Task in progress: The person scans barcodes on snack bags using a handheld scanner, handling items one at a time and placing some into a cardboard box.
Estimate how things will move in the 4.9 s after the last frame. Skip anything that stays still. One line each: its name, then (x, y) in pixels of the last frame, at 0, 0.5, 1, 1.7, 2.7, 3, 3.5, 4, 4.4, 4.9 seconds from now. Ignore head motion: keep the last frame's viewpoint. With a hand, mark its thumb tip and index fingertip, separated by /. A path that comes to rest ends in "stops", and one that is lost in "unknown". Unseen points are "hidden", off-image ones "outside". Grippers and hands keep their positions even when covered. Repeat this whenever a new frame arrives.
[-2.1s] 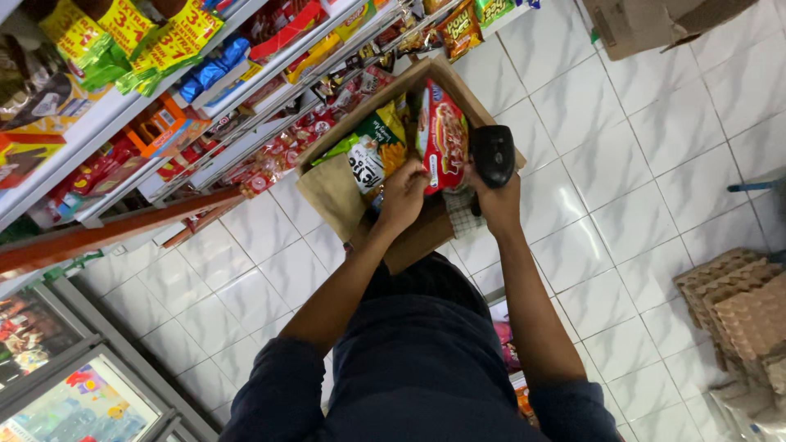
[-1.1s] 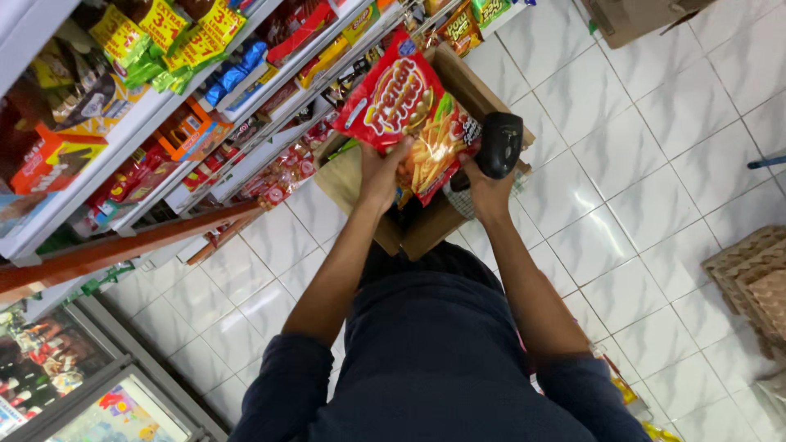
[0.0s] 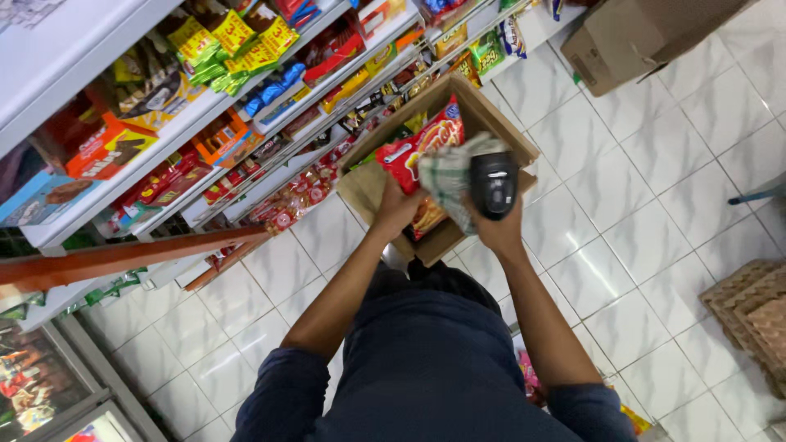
black handheld barcode scanner: (493, 184) (378, 196) (347, 181) (430, 187) (434, 199) (427, 204) (423, 215) (431, 218) (487, 195) (491, 179)
red French Fries snack bag: (424, 160) (368, 154) (330, 167) (331, 194) (371, 196) (369, 196) (375, 195) (383, 198) (367, 178) (372, 175)
green and white checkered cloth: (450, 179) (395, 189) (353, 174) (378, 206) (384, 211) (381, 210) (382, 219) (392, 222) (440, 194) (447, 185)
left hand: (428, 186)/(414, 162) (358, 182)/(356, 164) (330, 187)/(325, 166) (295, 178)/(305, 168) (348, 185)/(364, 166) (375, 219)/(373, 179) (367, 208)/(369, 183) (375, 220)/(378, 189) (358, 200)/(358, 174) (349, 188)/(353, 167)
right hand: (465, 193)/(479, 177) (375, 211)/(385, 190) (339, 194)/(349, 172) (400, 203)/(415, 184) (399, 210)/(413, 202) (395, 214)/(410, 202) (401, 225)/(420, 208) (415, 231)/(433, 212) (462, 213)/(484, 209) (469, 198)/(479, 192)

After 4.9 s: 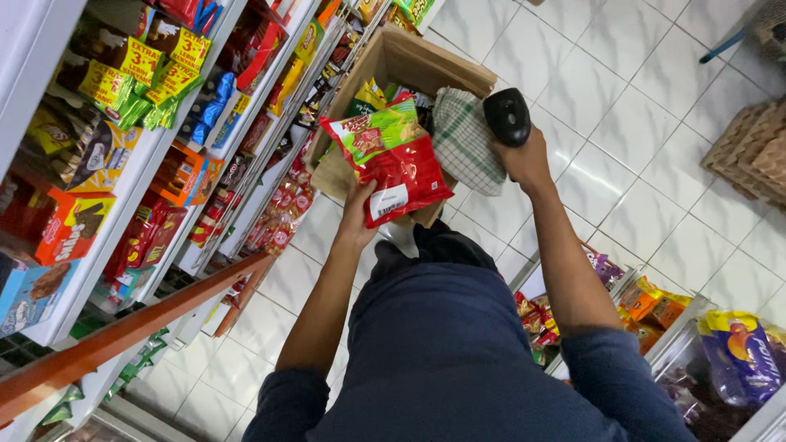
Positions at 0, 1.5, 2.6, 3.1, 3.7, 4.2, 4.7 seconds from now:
black handheld barcode scanner: (507, 117) (332, 209) hidden hidden hidden hidden (39, 152)
red French Fries snack bag: (391, 161) (252, 154) hidden hidden hidden hidden hidden
green and white checkered cloth: (467, 140) (315, 329) stops
left hand: (374, 182)/(369, 161) (300, 225)/(252, 192) unknown
right hand: (492, 145)/(500, 135) (300, 240)/(315, 213) unknown

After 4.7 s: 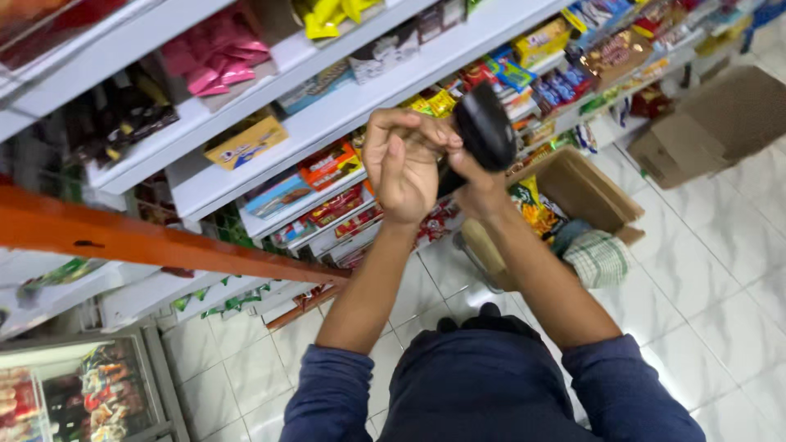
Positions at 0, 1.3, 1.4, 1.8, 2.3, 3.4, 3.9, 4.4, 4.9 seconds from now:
black handheld barcode scanner: (484, 128) (711, 247) (716, 241) (731, 204) (702, 195) (718, 155) (702, 190) (771, 194) (739, 204)
green and white checkered cloth: (597, 258) (677, 240) (682, 235) (716, 183) (688, 196) (754, 108) (745, 140) (774, 166) (748, 175)
green and yellow TicTic snack bag: (531, 206) (531, 206) (531, 206) (531, 206) (571, 208) (612, 210) (610, 180) (631, 213) (609, 222)
left hand: (395, 142)/(415, 128) (634, 261)/(608, 245) (658, 258)/(624, 236) (702, 216)/(676, 191) (598, 196)/(578, 175) (666, 195)/(637, 170) (669, 163)/(647, 156) (650, 179)/(647, 181) (641, 194)/(634, 191)
right hand: (448, 160)/(452, 119) (683, 256)/(688, 256) (689, 249)/(693, 252) (710, 215)/(712, 214) (681, 209)/(689, 202) (705, 165)/(727, 152) (691, 201)/(712, 176) (742, 209)/(746, 189) (710, 216)/(714, 203)

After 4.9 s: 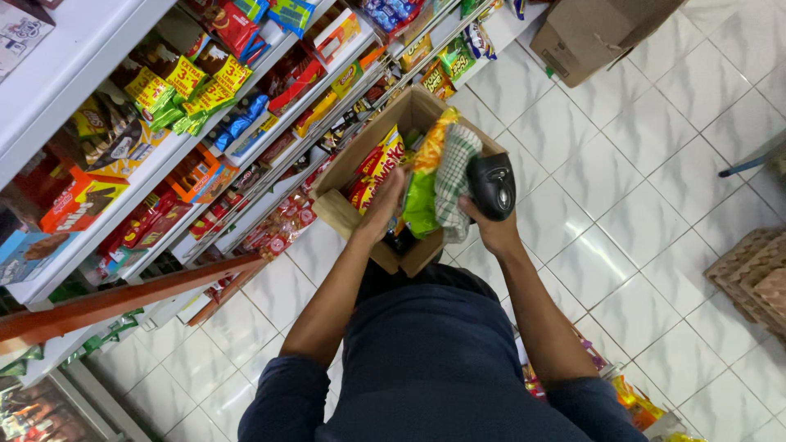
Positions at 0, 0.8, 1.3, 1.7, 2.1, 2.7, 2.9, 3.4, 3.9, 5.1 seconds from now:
black handheld barcode scanner: (491, 185) (470, 192) (477, 200) (488, 181) (515, 173) (504, 160) (479, 156) (408, 153) (336, 90) hidden
green and white checkered cloth: (456, 178) (451, 180) (470, 174) (486, 172) (467, 180) (467, 180) (467, 180) (467, 180) (467, 180) hidden
green and yellow TicTic snack bag: (426, 178) (434, 175) (436, 196) (409, 171) (427, 172) (430, 186) (402, 183) (318, 151) (168, 135) hidden
left hand: (405, 174)/(410, 163) (437, 211)/(429, 172) (429, 223)/(427, 195) (406, 205)/(400, 182) (414, 210)/(401, 176) (409, 190)/(389, 155) (388, 172)/(374, 157) (324, 164)/(306, 149) (215, 186)/(189, 174) unknown
right hand: (461, 204)/(471, 184) (453, 206)/(464, 180) (474, 213)/(485, 184) (487, 195)/(496, 182) (494, 185)/(505, 179) (465, 178)/(477, 157) (452, 174)/(463, 167) (385, 174)/(393, 166) (324, 141)/(327, 105) unknown

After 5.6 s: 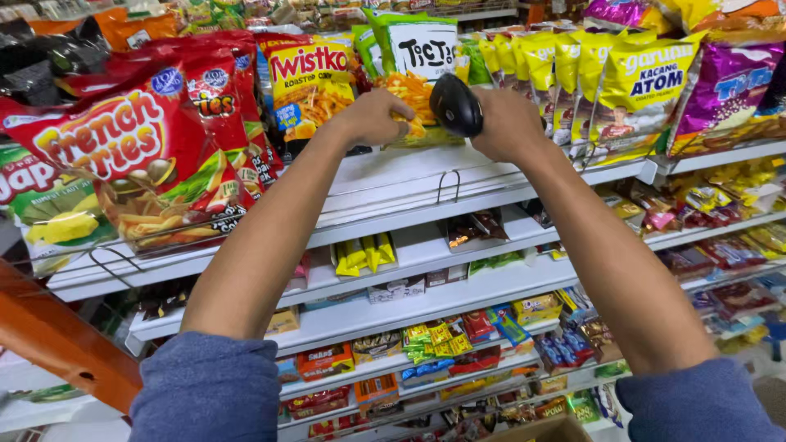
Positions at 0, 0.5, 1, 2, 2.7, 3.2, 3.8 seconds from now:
black handheld barcode scanner: (456, 106) (444, 130) (445, 125) (453, 128) stops
green and yellow TicTic snack bag: (418, 76) (414, 73) (424, 80) (430, 74) (437, 74) stops
left hand: (406, 132)/(409, 118) (386, 149)/(398, 111) (399, 142)/(381, 144) (413, 152)/(391, 106) (419, 162)/(399, 126) (420, 133)/(406, 118) (431, 145)/(399, 148)
right hand: (478, 131)/(468, 110) (460, 152)/(456, 136) (455, 154)/(452, 139) (458, 152)/(462, 135) (462, 152)/(459, 130) (456, 147)/(459, 128) (467, 146)/(464, 131)

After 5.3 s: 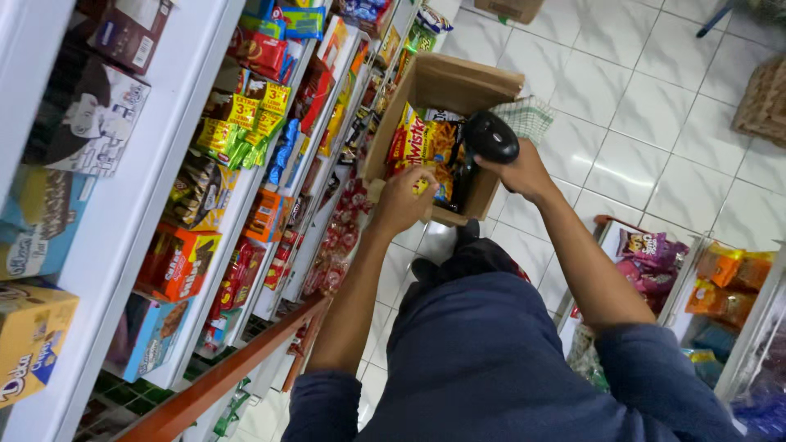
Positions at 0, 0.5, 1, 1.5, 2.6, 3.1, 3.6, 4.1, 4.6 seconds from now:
black handheld barcode scanner: (490, 138) (531, 140) (567, 113) (589, 72) (563, 46) (582, 26) (552, 15) (568, 84) (544, 142)
green and white checkered cloth: (526, 120) (561, 105) (570, 85) (541, 100) (539, 65) (553, 46) (542, 47) (554, 52) (527, 94)
yellow and red Twistko snack bag: (418, 138) (418, 138) (418, 138) (418, 138) (461, 107) (473, 88) (484, 104) (466, 130) (439, 138)
left hand: (438, 185)/(433, 180) (507, 175)/(504, 174) (539, 162)/(537, 161) (549, 115)/(543, 116) (465, 77)/(440, 80) (486, 63)/(475, 73) (520, 81)/(503, 82) (486, 129)/(469, 128) (498, 163)/(466, 153)
right hand: (477, 160)/(482, 148) (542, 152)/(546, 126) (576, 126)/(577, 108) (580, 98)/(576, 87) (544, 68)/(548, 55) (554, 50)/(559, 41) (532, 33)/(540, 24) (547, 99)/(562, 77) (520, 159)/(534, 124)

